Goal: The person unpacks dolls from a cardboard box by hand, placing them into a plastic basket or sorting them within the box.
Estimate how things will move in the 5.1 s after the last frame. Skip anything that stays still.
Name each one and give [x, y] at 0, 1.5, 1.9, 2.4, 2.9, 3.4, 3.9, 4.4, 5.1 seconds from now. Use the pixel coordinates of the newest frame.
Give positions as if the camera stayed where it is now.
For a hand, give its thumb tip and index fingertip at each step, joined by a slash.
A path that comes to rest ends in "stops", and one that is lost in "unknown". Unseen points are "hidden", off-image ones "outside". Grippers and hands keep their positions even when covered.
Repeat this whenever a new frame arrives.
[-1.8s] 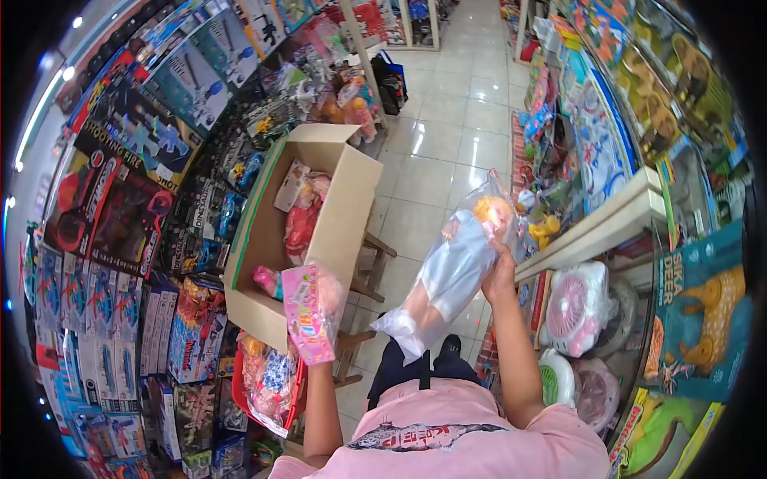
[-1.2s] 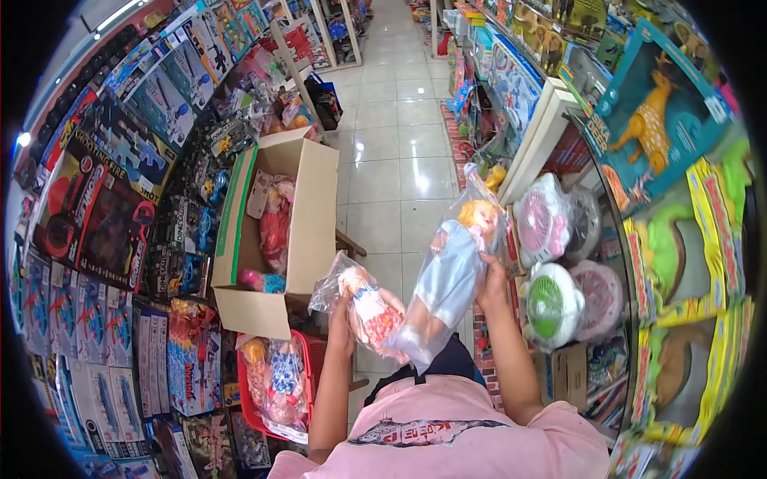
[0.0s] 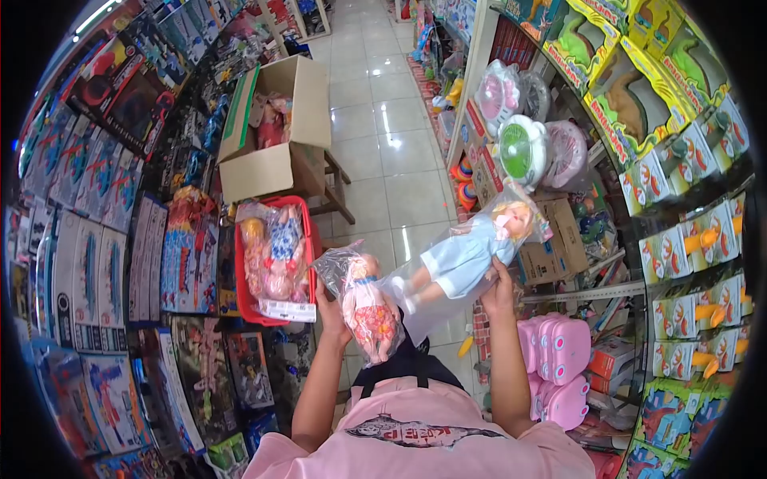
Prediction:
blonde doll in light blue dress: [470, 251] [244, 261] [237, 253] stops
baby doll in red floral outfit: [368, 309] [230, 310] [253, 285] [271, 251] [281, 254] [273, 250] stops
left hand: [319, 279]/[356, 267] [201, 299]/[208, 292] [226, 268]/[233, 261] [260, 267]/[259, 249] [268, 254]/[265, 242] [355, 281]/[354, 278] [357, 263]/[355, 268] [349, 196]/[352, 200] [332, 208]/[336, 213]
right hand: [497, 259]/[487, 251] [251, 256]/[261, 238] [244, 271]/[259, 254] [265, 264]/[272, 237] [296, 250]/[294, 234] [449, 306]/[451, 309] [468, 279]/[468, 283] [428, 142]/[430, 147] [413, 113]/[416, 118]

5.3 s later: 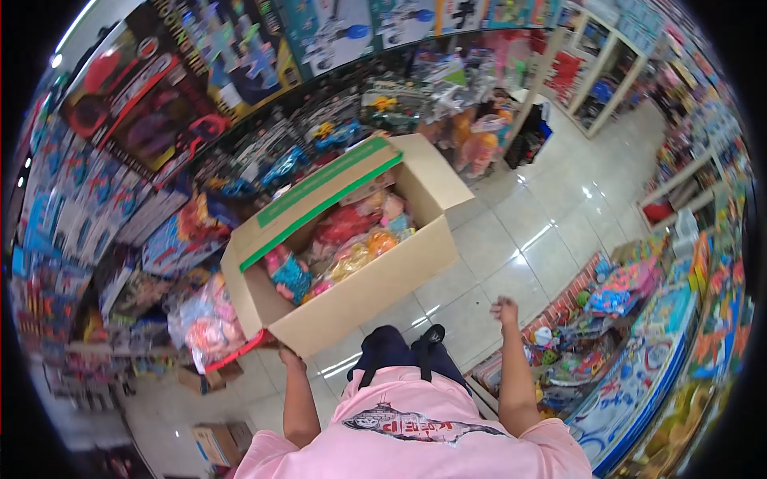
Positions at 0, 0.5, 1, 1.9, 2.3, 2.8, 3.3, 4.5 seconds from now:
orange-haired doll in gold dress: [355, 259] [355, 259] [352, 265] [250, 206] [200, 293] [223, 303] [250, 223] [408, 296]
orange-haired doll in teal dress: [290, 275] [290, 275] [290, 275] [289, 278] [289, 279] [313, 282] [348, 245] [506, 362]
left hand: [282, 337]/[285, 332] [233, 316]/[225, 308] [339, 264]/[332, 255] [236, 236]/[234, 233] [196, 328]/[195, 325] [217, 335]/[214, 336] [226, 251]/[227, 241] [358, 296]/[365, 280]
right hand: [499, 299]/[497, 297] [404, 177]/[401, 181] [380, 251]/[369, 233] [270, 146]/[263, 138] [302, 288]/[292, 279] [297, 280]/[295, 271] [342, 233]/[335, 213] [538, 393]/[536, 376]

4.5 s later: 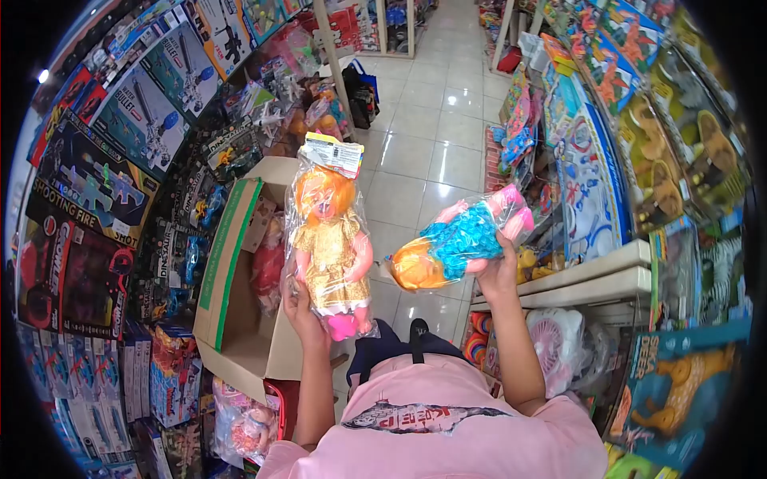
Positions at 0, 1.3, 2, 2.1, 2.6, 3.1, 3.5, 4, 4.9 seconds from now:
orange-haired doll in gold dress: [331, 251] [300, 434] outside outside [200, 449] [188, 423] [186, 419] [196, 435] [229, 420]
orange-haired doll in teal dress: [460, 242] [421, 455] outside outside [287, 455] [218, 428] [220, 414] [219, 410] [218, 401]
left hand: [299, 282]/[297, 270] [271, 444]/[272, 431] outside outside [187, 458]/[186, 449] [176, 432]/[178, 425] [173, 427]/[175, 420] [187, 434]/[189, 428] [216, 417]/[210, 397]
right hand: [501, 235]/[488, 228] outside/[422, 466] outside outside [292, 473]/[290, 464] [210, 440]/[217, 435] [215, 426]/[215, 416] [197, 460]/[206, 445] [218, 441]/[232, 434]

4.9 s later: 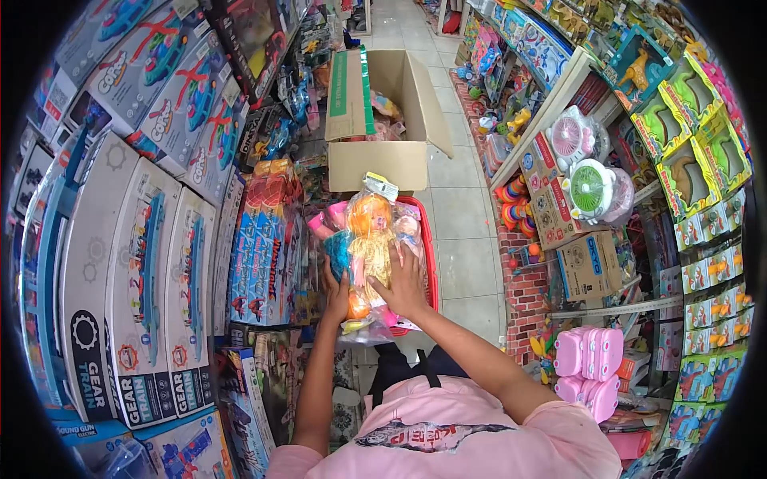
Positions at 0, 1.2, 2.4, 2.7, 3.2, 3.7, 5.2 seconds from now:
left hand: [346, 272]/[326, 257] [409, 376]/[406, 381] [436, 219]/[432, 229] [431, 235]/[431, 244] [433, 206]/[435, 215] [438, 223]/[438, 226] [397, 86]/[379, 98]
right hand: [372, 279]/[396, 244] [532, 369]/[532, 377] [531, 248]/[529, 254] [523, 218]/[522, 223] [496, 146]/[500, 152] [456, 123]/[456, 127] [385, 84]/[382, 88]

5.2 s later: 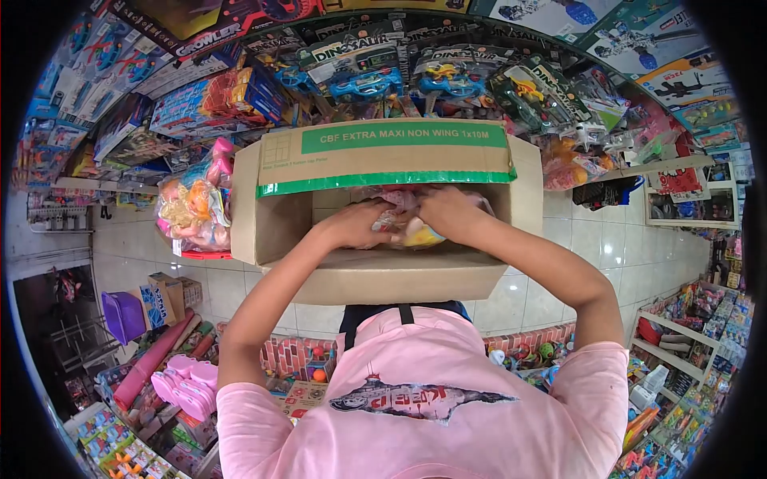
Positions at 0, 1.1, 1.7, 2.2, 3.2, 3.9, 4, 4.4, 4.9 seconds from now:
baby doll in blue top and yellow shorts: [417, 228] [233, 251] [241, 233] [189, 296] [136, 291] [137, 284] stops
baby doll in pink floral dress: hidden [405, 198] [385, 228] [447, 232] [160, 251] [172, 262] [166, 262] [173, 254] [179, 255]
left hand: [397, 240]/[393, 209] [237, 280]/[219, 262] [229, 267]/[218, 230] [187, 326]/[184, 299] [135, 308]/[134, 298] [132, 301]/[132, 290] stops
right hand: [437, 221]/[436, 216] [402, 210]/[389, 189] [387, 261]/[407, 212] [471, 276]/[455, 221] [177, 263]/[157, 253] [192, 270]/[166, 254] [183, 267]/[160, 252] [180, 257]/[162, 243] [191, 269]/[175, 250]

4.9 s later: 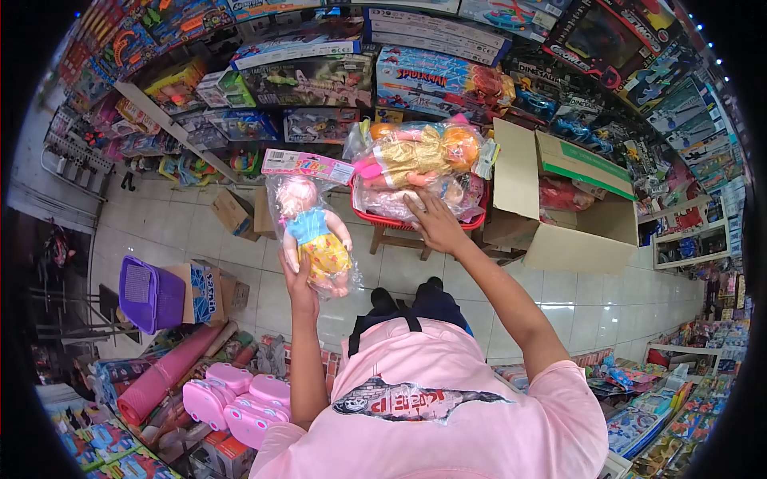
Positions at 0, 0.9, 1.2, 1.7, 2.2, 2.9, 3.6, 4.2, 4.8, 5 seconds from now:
baby doll in blue top and yellow shorts: [313, 232] [425, 174] [420, 176] [420, 184] stops
left hand: [302, 253]/[291, 237] [421, 152]/[419, 127] [417, 157]/[414, 135] [419, 168]/[414, 148] [356, 268]/[345, 265] [410, 292]/[405, 295] [585, 200]/[571, 198] [543, 220]/[535, 215] [546, 217]/[543, 212] [566, 215]/[565, 208]
right hand: [416, 224]/[409, 195] [451, 150]/[457, 123] [432, 156]/[441, 133] [437, 166]/[441, 144] [464, 284]/[465, 275] [526, 340]/[523, 341] [641, 216]/[639, 212] [574, 196]/[570, 186] [566, 198]/[564, 189] [573, 197]/[570, 188]

